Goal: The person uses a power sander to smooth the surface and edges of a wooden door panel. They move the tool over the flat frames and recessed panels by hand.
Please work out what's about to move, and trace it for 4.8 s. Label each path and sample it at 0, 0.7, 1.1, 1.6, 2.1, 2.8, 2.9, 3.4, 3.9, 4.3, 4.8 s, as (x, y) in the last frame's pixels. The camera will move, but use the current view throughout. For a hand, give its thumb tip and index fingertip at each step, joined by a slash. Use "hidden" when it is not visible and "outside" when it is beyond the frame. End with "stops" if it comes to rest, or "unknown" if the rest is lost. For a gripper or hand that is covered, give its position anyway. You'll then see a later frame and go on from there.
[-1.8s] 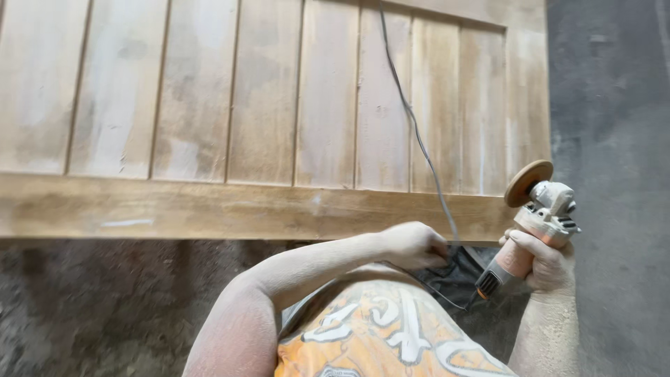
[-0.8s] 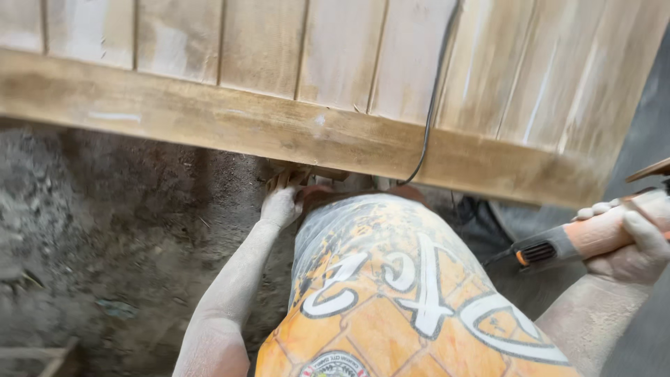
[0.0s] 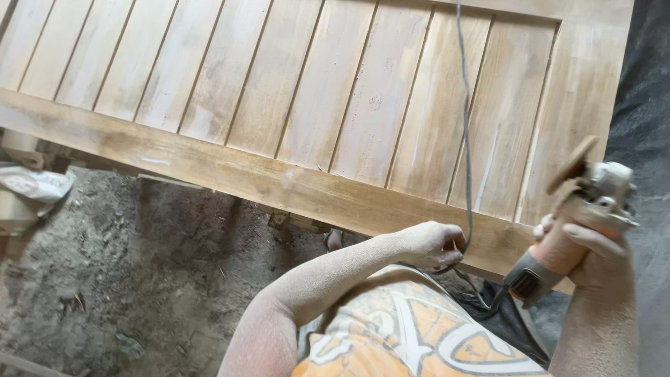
orange angle grinder with sanding disc: (576, 223) (386, 87) (377, 63) (397, 5) (345, 70) outside outside (320, 59) outside outside (341, 34)
black power cord: (467, 141) outside stops
left hand: (454, 251)/(454, 240) (235, 91)/(225, 85) (222, 72)/(215, 69) (224, 73)/(214, 69) (225, 78)/(214, 74) stops
right hand: (561, 225)/(571, 197) (379, 108)/(386, 99) (365, 84)/(370, 74) (384, 17)/(399, 14) (340, 83)/(346, 76) (367, 5)/(379, 0) (367, 9)/(378, 5) (319, 67)/(325, 62) (336, 2)/outside outside (338, 46)/(345, 41)

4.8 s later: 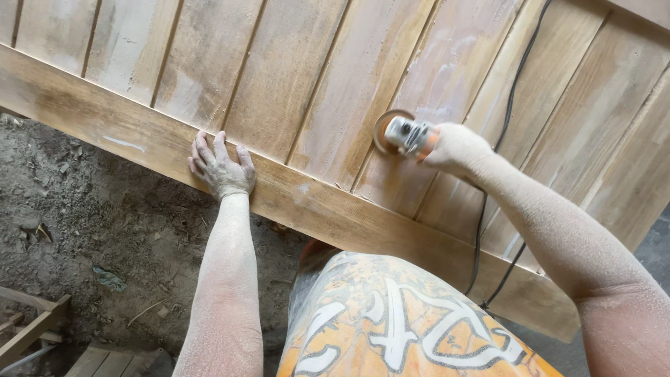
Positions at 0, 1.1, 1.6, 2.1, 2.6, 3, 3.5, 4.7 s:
orange angle grinder with sanding disc: (423, 142) (418, 121) (447, 112) (466, 67) (424, 153) (403, 201) (387, 191) (395, 199)
right hand: (419, 166)/(424, 148) (407, 141)/(421, 128) (434, 136)/(446, 120) (445, 86)/(466, 69) (412, 178)/(429, 169) (390, 221)/(397, 200) (379, 213)/(384, 192) (385, 222)/(393, 201)

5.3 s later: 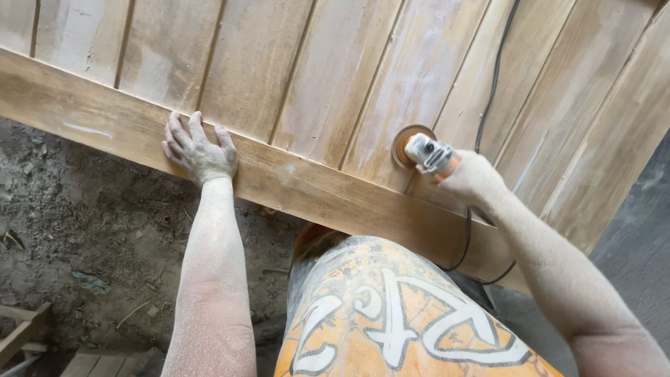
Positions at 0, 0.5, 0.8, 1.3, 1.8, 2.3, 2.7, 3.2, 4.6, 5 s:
orange angle grinder with sanding disc: (443, 164) (457, 81) (484, 49) (428, 158) (446, 110) (487, 48) (475, 80) (425, 177) (430, 169) (469, 100)
right hand: (427, 180)/(435, 164) (437, 104)/(454, 94) (461, 56)/(473, 40) (417, 171)/(423, 155) (441, 126)/(451, 118) (465, 65)/(486, 51) (456, 104)/(473, 94) (423, 191)/(424, 171) (427, 186)/(432, 166) (458, 120)/(473, 113)

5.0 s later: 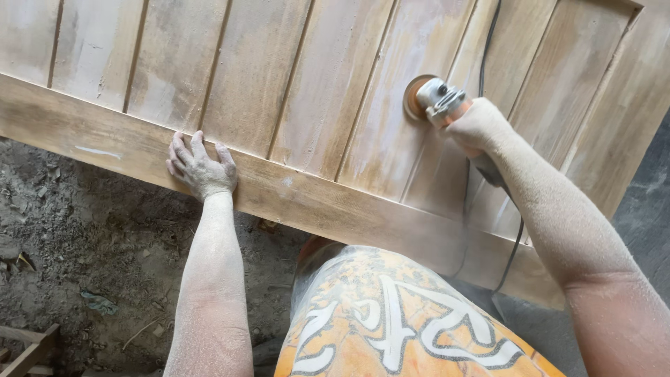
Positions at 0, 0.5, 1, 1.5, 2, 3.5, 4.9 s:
orange angle grinder with sanding disc: (453, 115) (460, 87) (419, 192) (468, 93) (417, 157) (385, 182) (389, 164)
right hand: (443, 135)/(458, 128) (444, 107)/(463, 97) (412, 204)/(419, 189) (454, 112)/(470, 100) (412, 176)/(422, 166) (384, 198)/(391, 182) (391, 181)/(394, 161)

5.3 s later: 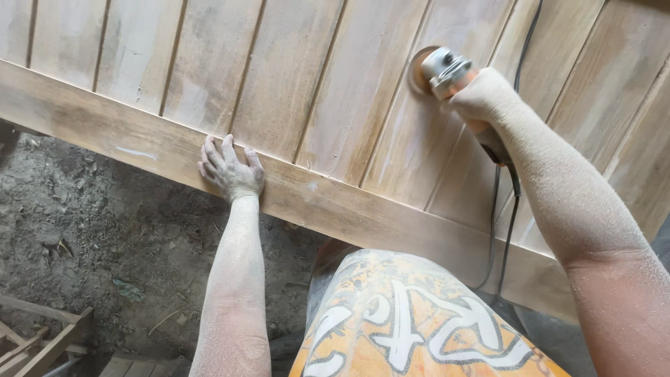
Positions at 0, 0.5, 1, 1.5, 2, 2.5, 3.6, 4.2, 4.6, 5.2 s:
orange angle grinder with sanding disc: (459, 86) (450, 111) (431, 144) (477, 76) (442, 135) (447, 128) (455, 117) (421, 194) (446, 157) (417, 184)
left hand: (246, 147)/(229, 138) (240, 128)/(221, 114) (238, 141)/(220, 132) (241, 143)/(225, 133) (248, 149)/(229, 138) (245, 148)/(227, 138) (244, 150)/(226, 139) (243, 152)/(225, 141) (247, 152)/(229, 141) (249, 147)/(230, 134)
right hand: (447, 106)/(464, 96) (440, 135)/(452, 122) (430, 168)/(438, 154) (461, 96)/(479, 81) (431, 153)/(445, 146) (438, 153)/(452, 144) (442, 144)/(461, 136) (415, 214)/(423, 196) (437, 176)/(448, 164) (408, 204)/(417, 190)

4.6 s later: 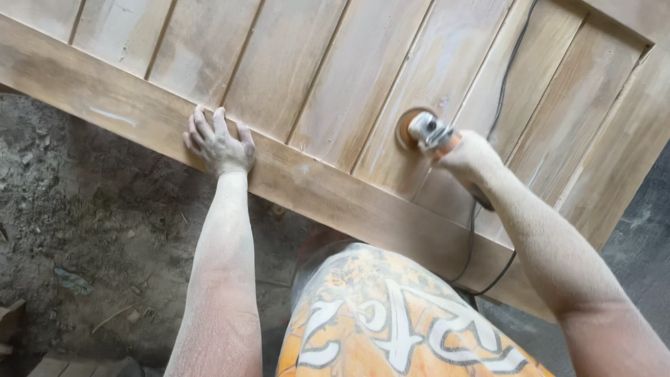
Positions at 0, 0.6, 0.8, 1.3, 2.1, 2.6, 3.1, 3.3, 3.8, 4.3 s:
orange angle grinder with sanding disc: (442, 142) (414, 167) (401, 163) (461, 63) (409, 158) (520, 232) (520, 360) outside outside (584, 359)
black power cord: (498, 110) (498, 110) (498, 110) (498, 110) (498, 110) (498, 110) (498, 110) (515, 248) (667, 319) (636, 258)
left hand: (240, 122)/(221, 109) (243, 117)/(223, 101) (243, 113)/(224, 99) (242, 112)/(222, 97) (245, 113)/(227, 101) (247, 138)/(231, 126) (402, 199)/(402, 167) (474, 233)/(458, 212) (528, 367)/(526, 356) (444, 274)/(437, 264)
right hand: (433, 160)/(443, 151) (403, 185)/(412, 174) (400, 180)/(406, 165) (449, 88)/(463, 76) (407, 172)/(416, 164) (500, 220)/(509, 197) (510, 348)/(518, 333) outside/(551, 367) outside (572, 365)/(576, 338)

